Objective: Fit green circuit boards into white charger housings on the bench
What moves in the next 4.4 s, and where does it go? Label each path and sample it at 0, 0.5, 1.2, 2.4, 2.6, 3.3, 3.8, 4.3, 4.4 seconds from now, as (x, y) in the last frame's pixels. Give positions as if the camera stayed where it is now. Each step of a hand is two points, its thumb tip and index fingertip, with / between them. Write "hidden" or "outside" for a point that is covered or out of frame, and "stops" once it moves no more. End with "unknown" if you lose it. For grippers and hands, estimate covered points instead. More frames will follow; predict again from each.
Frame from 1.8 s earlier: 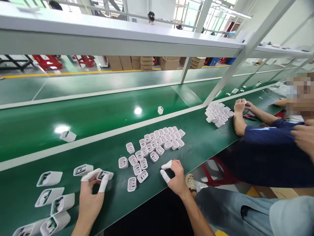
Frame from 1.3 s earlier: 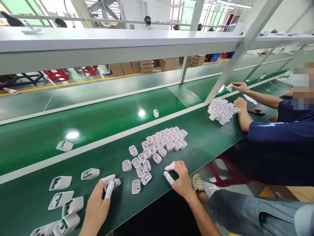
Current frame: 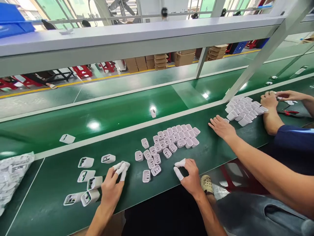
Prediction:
white charger housing: (124, 167) (121, 167) (123, 169) (116, 179) (112, 181) (109, 183) (95, 182) (94, 179) (97, 179)
white charger housing: (90, 197) (90, 197) (90, 197) (90, 197) (90, 197) (91, 199) (92, 193) (97, 193) (95, 195)
left hand: (122, 171)/(124, 166) (119, 167)/(118, 166) (115, 168)/(118, 160) (123, 179)/(113, 173) (111, 191)/(100, 196) (99, 194)/(88, 202) (97, 196)/(98, 198) (103, 199)/(97, 201) (104, 200)/(97, 204)
right hand: (176, 166)/(176, 167) (177, 168)/(178, 167) (177, 167)/(178, 166) (178, 166)/(179, 165) (174, 175)/(176, 176) (111, 184)/(111, 176) (106, 181)/(98, 182) (99, 191)/(96, 184) (99, 197)/(100, 191)

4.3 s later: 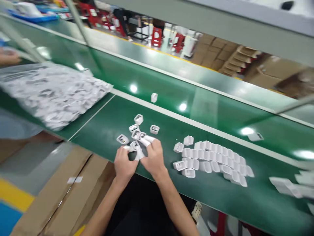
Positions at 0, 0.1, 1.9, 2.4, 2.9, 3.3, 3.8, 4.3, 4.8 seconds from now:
white charger housing: (134, 146) (133, 146) (202, 132) (204, 133) (207, 135) (205, 135) (204, 128) stops
green circuit board: hidden hidden hidden (204, 135) (212, 134) (228, 144) (239, 149) (224, 143) (222, 143)
right hand: (140, 148)/(140, 141) (136, 151)/(138, 147) (213, 131)/(202, 131) (209, 130)/(208, 130) (197, 143)/(203, 121) (215, 154)/(238, 135) (222, 156)/(264, 142) (208, 153)/(248, 138) (209, 152)/(242, 138)

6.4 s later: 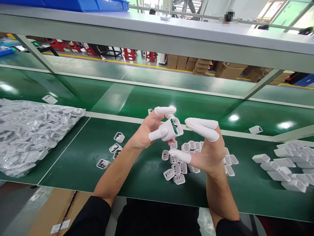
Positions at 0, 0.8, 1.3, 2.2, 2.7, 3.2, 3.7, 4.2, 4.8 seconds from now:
white charger housing: (172, 128) (174, 130) (184, 130) (178, 130) (184, 138) (153, 155) (142, 159) (144, 159) (147, 155)
left hand: (170, 131)/(174, 110) (177, 125)/(175, 117) (179, 143)/(176, 124) (180, 136)/(172, 128) (180, 142)/(178, 136) (157, 156)/(158, 151) (144, 161)/(145, 156) (145, 161)/(148, 157) (149, 157)/(149, 154)
right hand: (170, 150)/(190, 125) (171, 141)/(178, 120) (188, 135)/(184, 121) (181, 127)/(178, 124) (183, 131)/(184, 132) (187, 154)/(187, 129) (196, 143)/(197, 131) (194, 138)/(198, 132) (197, 136)/(199, 131)

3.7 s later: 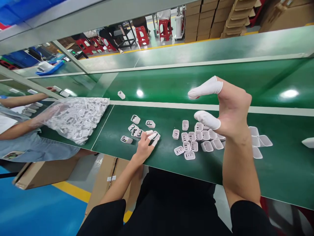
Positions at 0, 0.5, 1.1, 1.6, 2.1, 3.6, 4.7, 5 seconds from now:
left hand: (156, 139)/(157, 134) (157, 138)/(159, 135) (160, 135)/(160, 133) (144, 136)/(150, 131) (154, 138)/(153, 133) (153, 139)/(150, 134) (150, 139)/(153, 136) (155, 139)/(153, 136)
right hand: (190, 112)/(189, 98) (188, 107)/(193, 100) (192, 105)/(194, 98) (200, 105)/(199, 90) (192, 107)/(190, 98) (186, 103)/(186, 100) (185, 107)/(187, 99) (182, 106)/(184, 100)

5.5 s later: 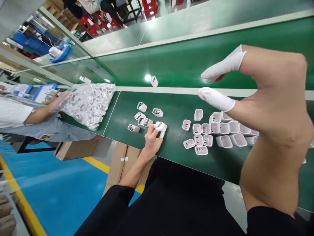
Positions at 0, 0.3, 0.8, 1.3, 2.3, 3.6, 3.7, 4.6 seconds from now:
white charger housing: (161, 127) (160, 126) (159, 126) (160, 124) (168, 132) (199, 65) (196, 64) (186, 74)
left hand: (162, 127)/(163, 125) (162, 128)/(161, 124) (161, 127)/(161, 128) (164, 124)/(163, 122) (161, 131)/(164, 126) (185, 59)/(190, 45) (182, 58)/(188, 46) (177, 38)/(174, 41)
right hand: (203, 87)/(205, 84) (204, 87)/(210, 84) (200, 91)/(209, 84) (205, 86)/(211, 84) (209, 86)/(213, 82) (234, 80)/(236, 65) (246, 72)/(250, 59) outside

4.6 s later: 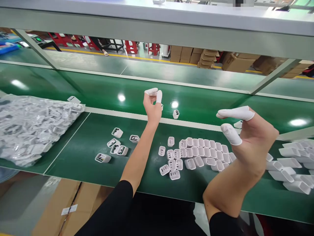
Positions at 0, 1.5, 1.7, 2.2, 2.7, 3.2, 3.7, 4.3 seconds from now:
white charger housing: (123, 151) (123, 151) (123, 151) (133, 165) (131, 174) (138, 167) (139, 181) (140, 182)
white charger housing: (160, 106) (98, 118) stops
green circuit board: hidden hidden hidden hidden hidden hidden (146, 175) (150, 182)
left hand: (159, 90)/(157, 91) (157, 170)/(156, 177) (157, 175)/(152, 180) (133, 169)/(125, 161) (135, 174)/(122, 164) (141, 171)/(135, 161) (145, 185)/(143, 170) (144, 191)/(140, 172)
right hand: (220, 123)/(221, 114) (168, 155)/(166, 154) (134, 159)/(132, 157) (128, 166)/(134, 162) (136, 169)/(136, 170) (144, 165)/(144, 167) (150, 176)/(149, 174) (150, 196)/(153, 173)

